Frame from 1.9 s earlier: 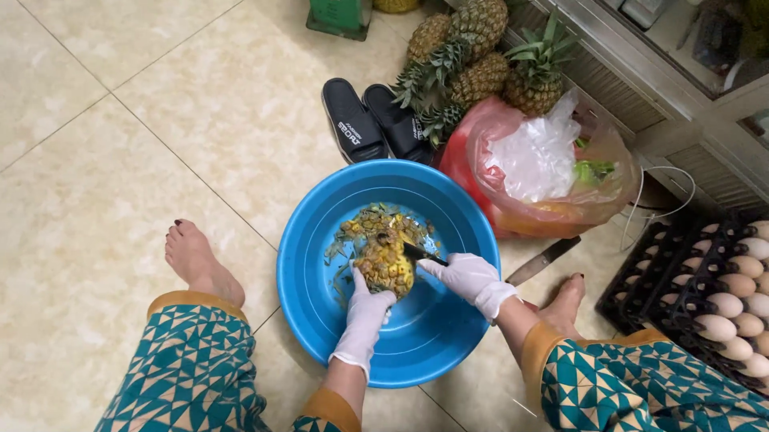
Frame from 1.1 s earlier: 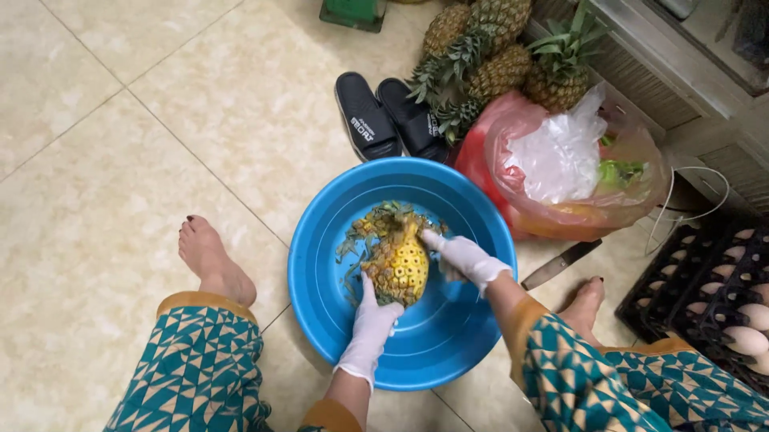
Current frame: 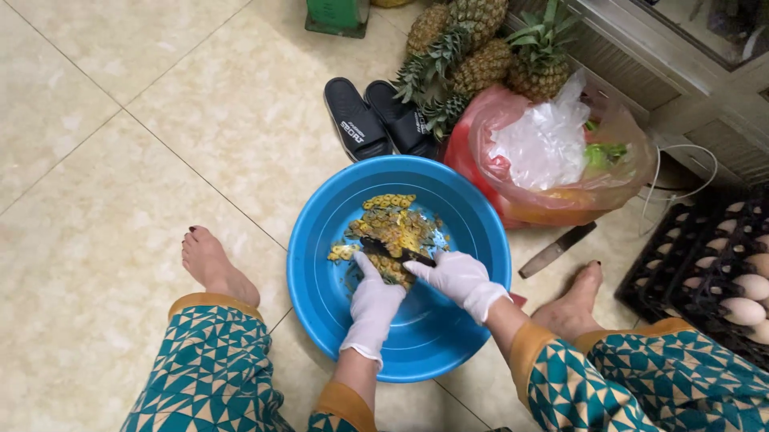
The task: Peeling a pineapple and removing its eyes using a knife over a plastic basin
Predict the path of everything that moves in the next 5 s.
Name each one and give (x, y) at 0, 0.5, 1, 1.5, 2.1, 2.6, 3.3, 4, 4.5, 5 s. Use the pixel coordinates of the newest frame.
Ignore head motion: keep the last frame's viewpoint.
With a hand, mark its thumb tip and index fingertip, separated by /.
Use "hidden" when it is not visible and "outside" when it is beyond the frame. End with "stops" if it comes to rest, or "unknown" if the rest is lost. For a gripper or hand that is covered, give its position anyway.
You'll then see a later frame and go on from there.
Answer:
black-bladed knife with reddish handle: (433, 264) (431, 270) (414, 241) (432, 252) (421, 242) (431, 261) (446, 286) (432, 254) (449, 291) (421, 261)
left hand: (400, 287)/(355, 254) (395, 291)/(354, 258) (395, 300)/(357, 259) (390, 306)/(354, 263) (393, 312)/(353, 265) (396, 298)/(341, 271) (389, 279)/(393, 293) (394, 283)/(383, 288) (397, 288)/(358, 287) (400, 290)/(359, 287)
right hand: (404, 262)/(437, 272) (404, 267)/(436, 279) (397, 245)/(428, 271) (415, 252)/(445, 276) (401, 237)/(427, 267) (424, 259)/(446, 293) (422, 289)/(452, 296) (429, 263)/(448, 289) (426, 298)/(458, 299) (392, 261)/(421, 269)

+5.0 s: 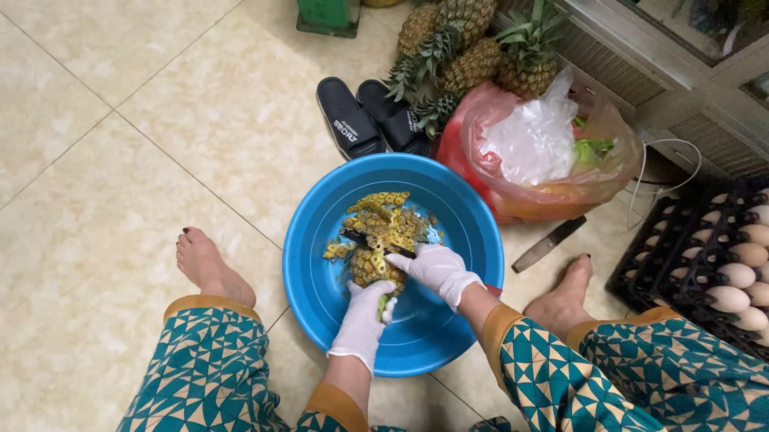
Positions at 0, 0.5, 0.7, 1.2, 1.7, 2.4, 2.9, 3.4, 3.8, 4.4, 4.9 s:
black-bladed knife with reddish handle: (416, 256) (415, 243) (414, 244) (416, 247) (418, 247) (443, 289) (428, 264) (414, 241) (426, 261) (437, 279) (415, 265)
left hand: (395, 285)/(354, 283) (396, 294)/(354, 284) (388, 301)/(358, 276) (389, 307)/(349, 283) (387, 305)/(352, 281) (387, 290)/(365, 282) (391, 288)/(370, 280) (391, 289)/(361, 280) (389, 288)/(348, 274) (384, 290)/(342, 276) (385, 292)/(343, 278)
right hand: (387, 256)/(415, 264) (393, 244)/(423, 255) (396, 242)/(432, 270) (400, 246)/(429, 267) (401, 242)/(426, 266) (423, 298)/(451, 295) (405, 267)/(434, 276) (391, 241)/(420, 255) (414, 268)/(436, 287) (411, 289)/(446, 286) (390, 264)/(419, 273)

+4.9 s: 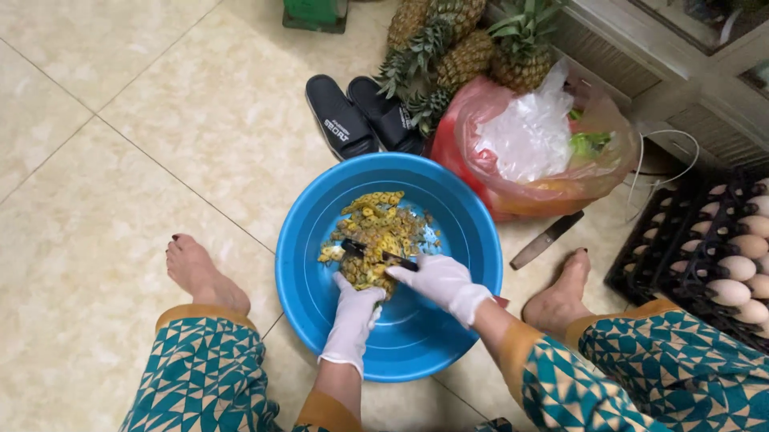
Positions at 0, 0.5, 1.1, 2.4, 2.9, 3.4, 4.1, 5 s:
partly peeled pineapple: (368, 262) (370, 269) (372, 272) (369, 267) (371, 262) (366, 249) (362, 243) (370, 248)
black-bladed knife with reddish handle: (413, 266) (406, 243) (410, 242) (421, 261) (427, 244) (431, 288) (417, 266) (410, 231)
left hand: (383, 294)/(340, 281) (384, 303)/(344, 279) (377, 314)/(334, 276) (379, 299)/(335, 280) (377, 299)/(335, 273) (375, 288)/(329, 262) (360, 278)/(319, 257) (374, 275)/(333, 250)
right hand: (387, 267)/(418, 274) (384, 245)/(411, 268) (393, 238)/(416, 269) (400, 262)/(426, 270) (420, 233)/(427, 280) (412, 297)/(442, 295) (389, 270)/(423, 272) (395, 226)/(418, 268)

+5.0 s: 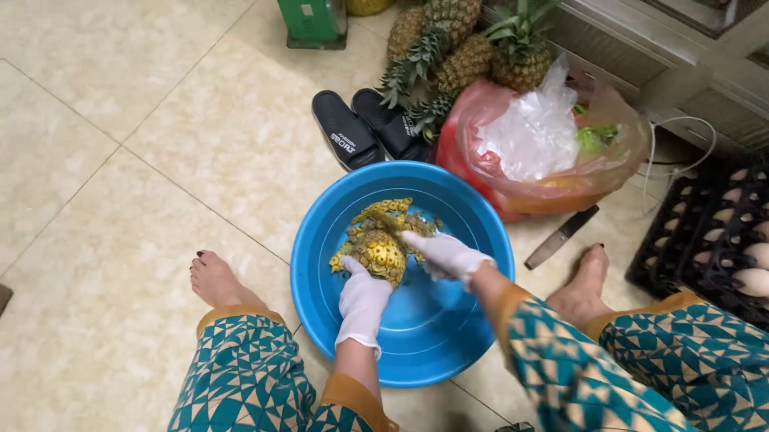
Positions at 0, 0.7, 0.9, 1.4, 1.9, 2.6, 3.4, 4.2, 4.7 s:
partly peeled pineapple: (377, 258) (376, 263) (372, 264) (373, 271) (372, 282) (374, 282) (369, 274) stops
black-bladed knife with reddish handle: (416, 239) (413, 256) (415, 268) (406, 251) (408, 254) (413, 252) (413, 270) (406, 256) (415, 272)
left hand: (382, 285)/(341, 261) (386, 295)/(344, 266) (380, 301)/(338, 272) (382, 305)/(340, 274) (378, 322)/(334, 282) (379, 323)/(335, 289) (378, 309)/(333, 282) (376, 310)/(331, 283) (362, 287)/(358, 293)
right hand: (401, 235)/(427, 276) (392, 256)/(422, 271) (391, 267)/(422, 281) (387, 251)/(415, 267) (389, 254)/(421, 285) (398, 244)/(420, 286) (390, 270)/(417, 285) (385, 256)/(415, 280) (401, 272)/(422, 291)

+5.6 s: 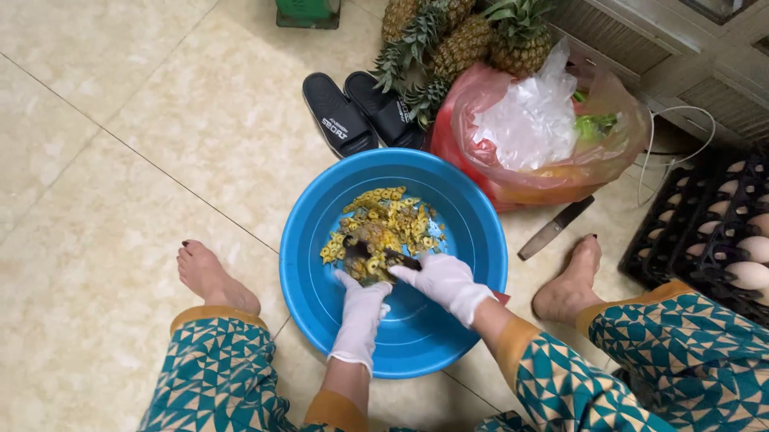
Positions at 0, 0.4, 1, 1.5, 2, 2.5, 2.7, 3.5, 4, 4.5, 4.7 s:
partly peeled pineapple: (371, 253) (368, 260) (369, 265) (368, 272) (365, 264) (366, 261) (366, 263) (366, 268) (368, 261) (367, 252) (370, 259)
black-bladed knife with reddish handle: (416, 264) (426, 279) (422, 268) (416, 260) (424, 245) (425, 279) (413, 267) (413, 260) (415, 263) (432, 282) (410, 254)
left hand: (389, 286)/(342, 274) (379, 288)/(339, 278) (378, 299)/(335, 279) (377, 308)/(334, 280) (374, 300)/(339, 278) (379, 289)/(338, 284) (378, 288)/(338, 285) (379, 295)/(340, 284) (378, 290)/(335, 273) (378, 286)/(331, 265) (384, 292)/(337, 260)
right hand: (390, 267)/(421, 273) (403, 281)/(433, 286) (399, 268)/(428, 281) (404, 262)/(433, 285) (410, 234)/(424, 278) (400, 286)/(433, 285) (390, 269)/(421, 275) (391, 261)/(420, 275) (408, 264)/(429, 288) (407, 292)/(441, 290) (384, 256)/(415, 266)

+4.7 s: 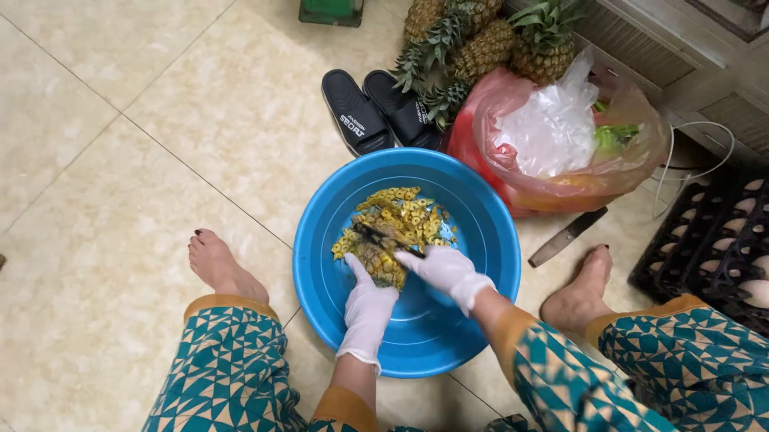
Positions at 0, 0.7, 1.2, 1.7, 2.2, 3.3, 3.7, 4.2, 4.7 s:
partly peeled pineapple: (380, 256) (376, 255) (380, 263) (378, 271) (380, 268) (381, 257) (378, 265) (378, 266) (373, 259)
black-bladed knife with reddish handle: (421, 253) (418, 259) (429, 261) (429, 262) (428, 242) (440, 282) (424, 260) (423, 244) (436, 283)
left hand: (393, 290)/(347, 256) (390, 295)/(343, 259) (385, 299)/(343, 262) (384, 308)/(340, 267) (384, 309)/(341, 270) (392, 288)/(344, 268) (389, 298)/(343, 271) (385, 302)/(340, 275) (382, 296)/(341, 278)
right hand: (395, 253)/(424, 265) (392, 259)/(422, 271) (408, 260)/(436, 276) (409, 261)/(437, 277) (417, 230)/(431, 277) (420, 285)/(449, 290) (402, 258)/(429, 273) (409, 233)/(428, 274) (415, 289)/(443, 289)

